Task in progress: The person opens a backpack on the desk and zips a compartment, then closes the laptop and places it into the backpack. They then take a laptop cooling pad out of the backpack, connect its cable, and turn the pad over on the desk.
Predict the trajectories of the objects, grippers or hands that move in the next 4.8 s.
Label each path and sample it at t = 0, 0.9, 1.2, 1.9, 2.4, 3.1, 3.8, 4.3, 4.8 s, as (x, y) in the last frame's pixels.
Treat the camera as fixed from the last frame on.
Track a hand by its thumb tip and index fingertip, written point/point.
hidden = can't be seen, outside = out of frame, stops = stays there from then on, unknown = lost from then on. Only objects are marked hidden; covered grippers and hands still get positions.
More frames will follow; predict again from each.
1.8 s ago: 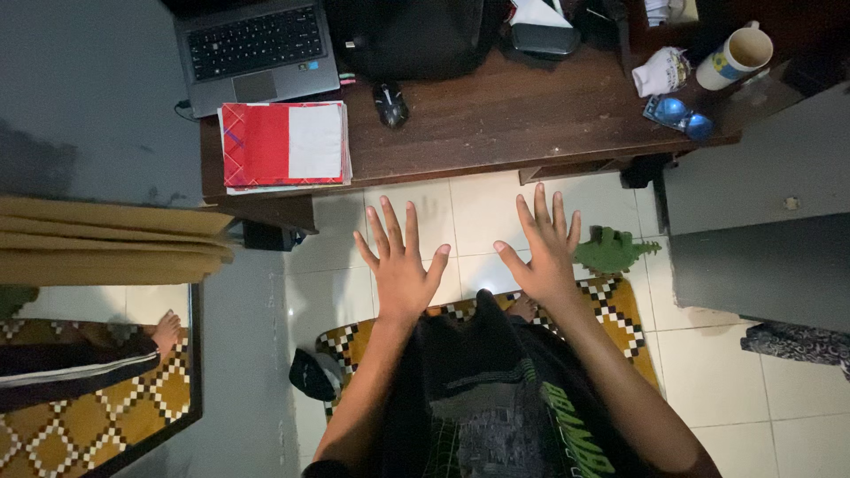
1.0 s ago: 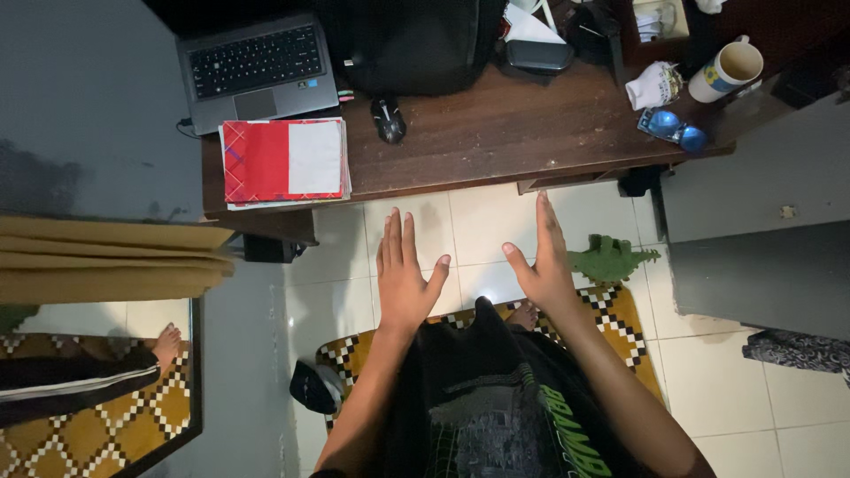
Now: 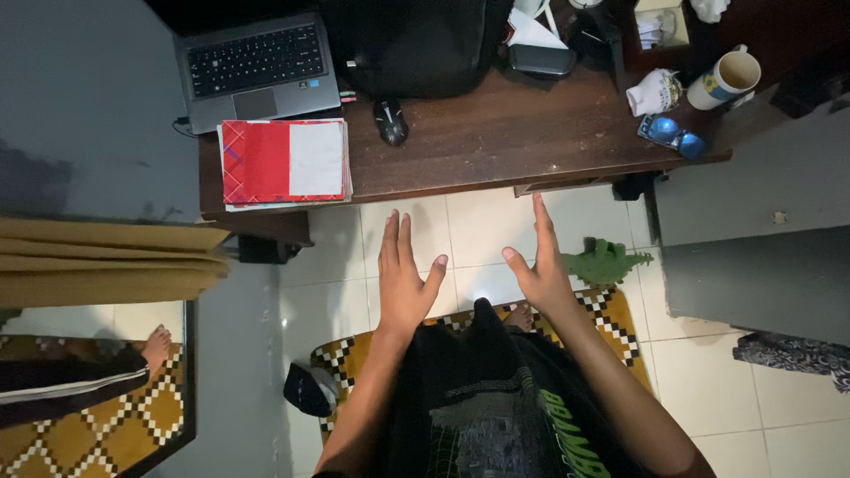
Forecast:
stack of red and white notebooks: (284, 163) (284, 163) (284, 163) (284, 163) (284, 163) outside (237, 17) (256, 29) (304, 53)
left hand: (442, 257)/(404, 216) (392, 253)/(351, 213) (337, 245)/(301, 210) (314, 207)/(289, 171) (303, 131)/(280, 100) (222, 56)/(198, 38) (250, 85)/(237, 71) (256, 76)/(237, 64) (290, 82)/(275, 56)
right hand: (508, 250)/(539, 197) (444, 250)/(472, 195) (407, 237)/(434, 181) (372, 189)/(398, 141) (353, 121)/(377, 79) (322, 60)/(363, 53) (306, 49)/(345, 58) (324, 73)/(346, 95) (361, 100)/(370, 123)

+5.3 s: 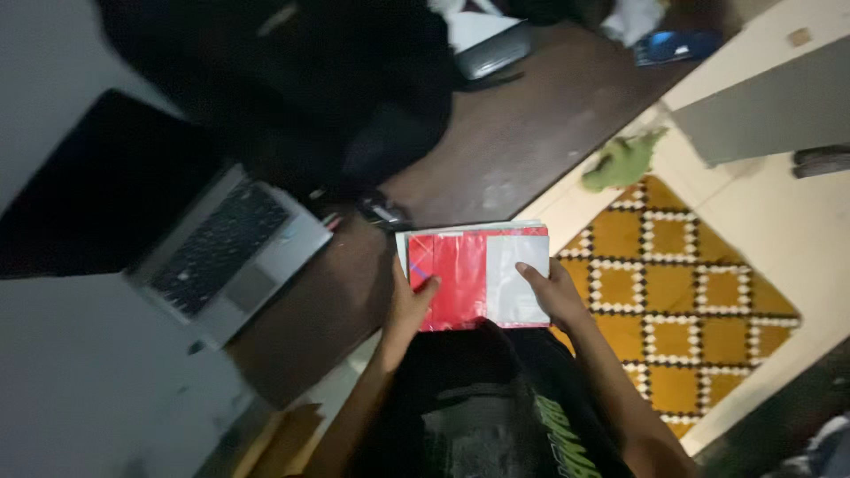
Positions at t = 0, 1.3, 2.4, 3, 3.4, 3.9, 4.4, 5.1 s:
stack of red and white notebooks: (475, 278) (543, 212) (624, 146) (639, 136) stops
black backpack: (299, 86) (299, 86) (299, 86) (299, 86) (393, 135) (371, 134) (375, 114) (390, 105)
left hand: (436, 279)/(399, 249) (494, 220)/(483, 212) (569, 172)/(525, 172) (571, 185)/(533, 174) (532, 160)/(512, 151) (498, 133)/(491, 159) (500, 133)/(494, 152) (507, 126)/(498, 137)
right hand: (521, 270)/(522, 268) (600, 192)/(592, 189) (664, 106)/(675, 67) (578, 134)/(562, 113) (517, 104)/(496, 88) (515, 99)/(510, 100) (524, 85)/(525, 86) (528, 76)/(534, 94)

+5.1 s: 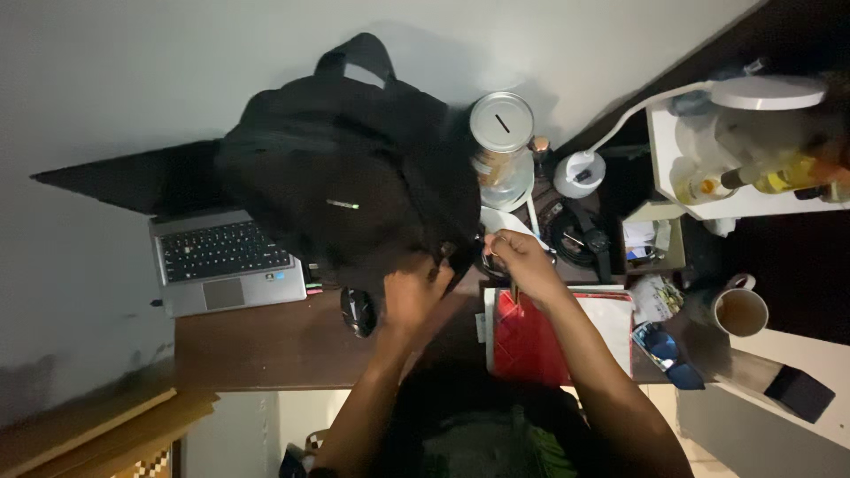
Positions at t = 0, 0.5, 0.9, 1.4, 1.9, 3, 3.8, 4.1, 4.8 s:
black backpack: (355, 183) (366, 181) (372, 174) (376, 168) (377, 158) (359, 201) (381, 224) (388, 230) (416, 223)
left hand: (446, 265)/(436, 268) (449, 262)/(438, 274) (453, 246)/(438, 256) (454, 242)/(441, 253) (417, 239)/(427, 252) (396, 252)/(402, 252) (372, 267)/(375, 281) (311, 254)/(322, 263) (211, 243)/(224, 259)
right hand: (491, 240)/(488, 257) (487, 226)/(485, 246) (458, 173)/(460, 201) (378, 139)/(414, 171) (426, 185)/(412, 180) (406, 234)/(408, 216) (417, 269)/(429, 259) (427, 267)/(440, 259) (450, 265)/(467, 258)

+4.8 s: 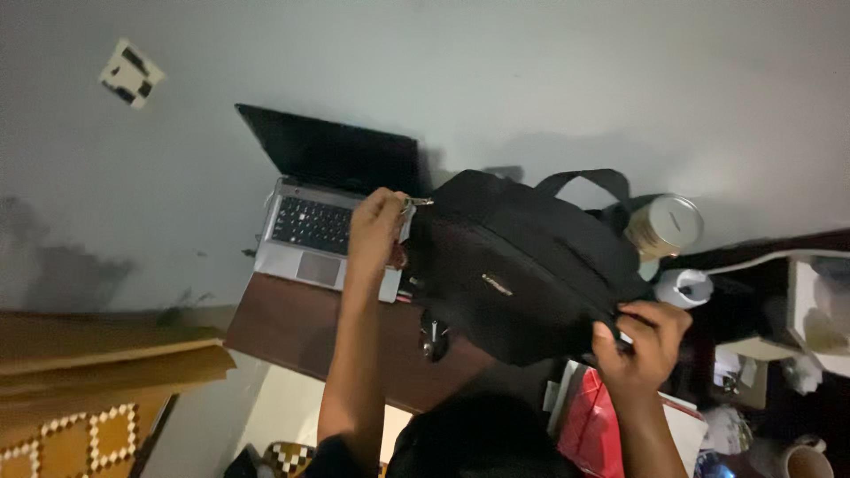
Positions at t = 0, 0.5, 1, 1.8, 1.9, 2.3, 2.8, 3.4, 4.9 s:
black backpack: (525, 263) (527, 260) (538, 255) (529, 260) (527, 264) (538, 272) (556, 267) (550, 267) (751, 474)
left hand: (398, 197)/(402, 217) (395, 217)/(398, 227) (406, 216)/(401, 218) (496, 327)/(473, 309) (492, 338)/(464, 324) (477, 373)/(442, 379) (455, 403)/(406, 408) (482, 422)/(432, 413) outside
right hand: (597, 321)/(620, 323) (607, 315)/(630, 323) (627, 322)/(647, 331) (534, 322)/(503, 311) (507, 308)/(488, 284) (527, 227)/(517, 232) (568, 193)/(548, 215) (546, 305)/(544, 278) outside

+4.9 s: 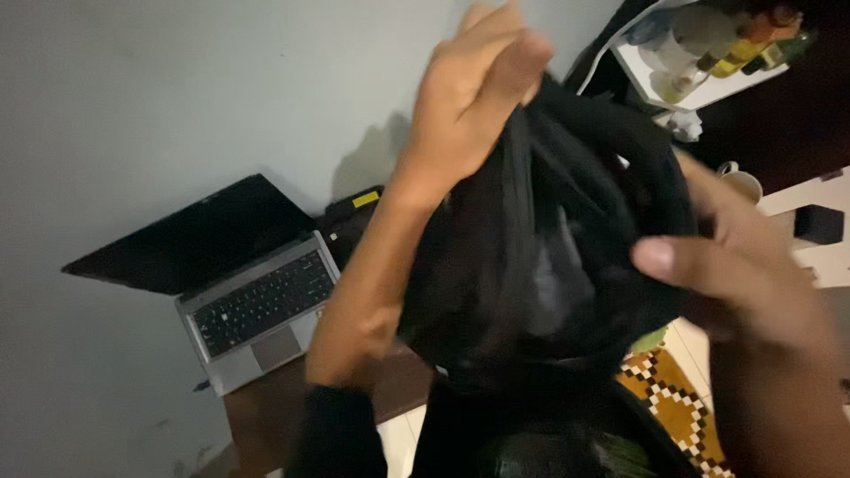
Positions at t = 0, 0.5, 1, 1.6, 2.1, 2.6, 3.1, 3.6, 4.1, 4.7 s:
black backpack: (545, 239) (459, 202) (462, 191) (564, 250) (522, 285) (489, 265) (480, 264) (543, 241) (550, 198) (550, 198)
audio cable with pink and green plugs: (414, 279) (414, 279) (414, 279) (414, 279) (414, 279) (414, 279) (414, 279) (414, 279) (414, 279) (350, 237)
left hand: (523, 54)/(506, 97) (507, 122)/(493, 114) (419, 150)/(417, 132) (437, 278)/(438, 272) (459, 297)/(467, 306) (437, 291)/(428, 300) (418, 317)/(397, 309) (380, 348)/(357, 344) (302, 334)/(305, 330) (370, 283)/(354, 256)
right hand: (624, 245)/(600, 171) (485, 272)/(499, 252) (482, 254)/(477, 229) (579, 303)/(569, 289) (580, 396)/(573, 391) (568, 339)/(563, 353) (549, 335)/(552, 336) (506, 320)/(501, 306) (405, 275)/(408, 279) (388, 254)/(390, 253)

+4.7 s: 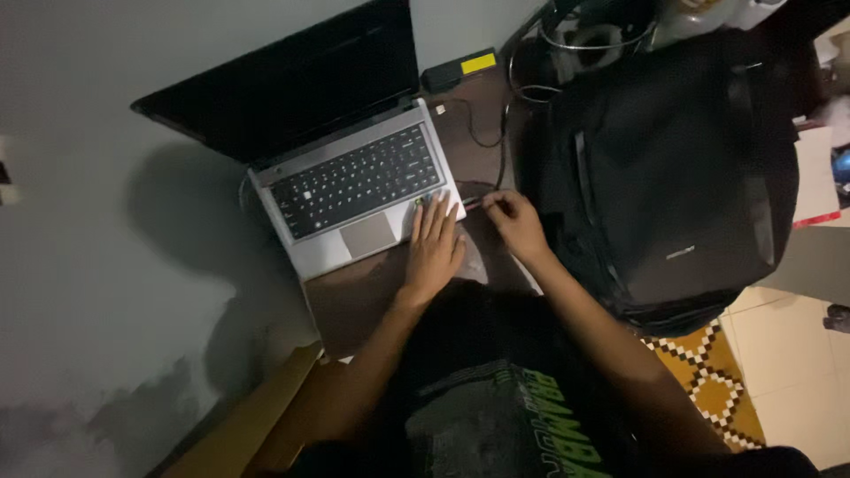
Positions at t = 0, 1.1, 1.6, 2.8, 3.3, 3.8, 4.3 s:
audio cable with pink and green plugs: (473, 203) (499, 192) (501, 193) (506, 198) stops
left hand: (463, 240)/(456, 206) (486, 237)/(474, 185) (488, 240)/(474, 184) (485, 242)/(475, 185) (485, 242)/(474, 186) (491, 242)/(475, 188) (501, 240)/(475, 188)

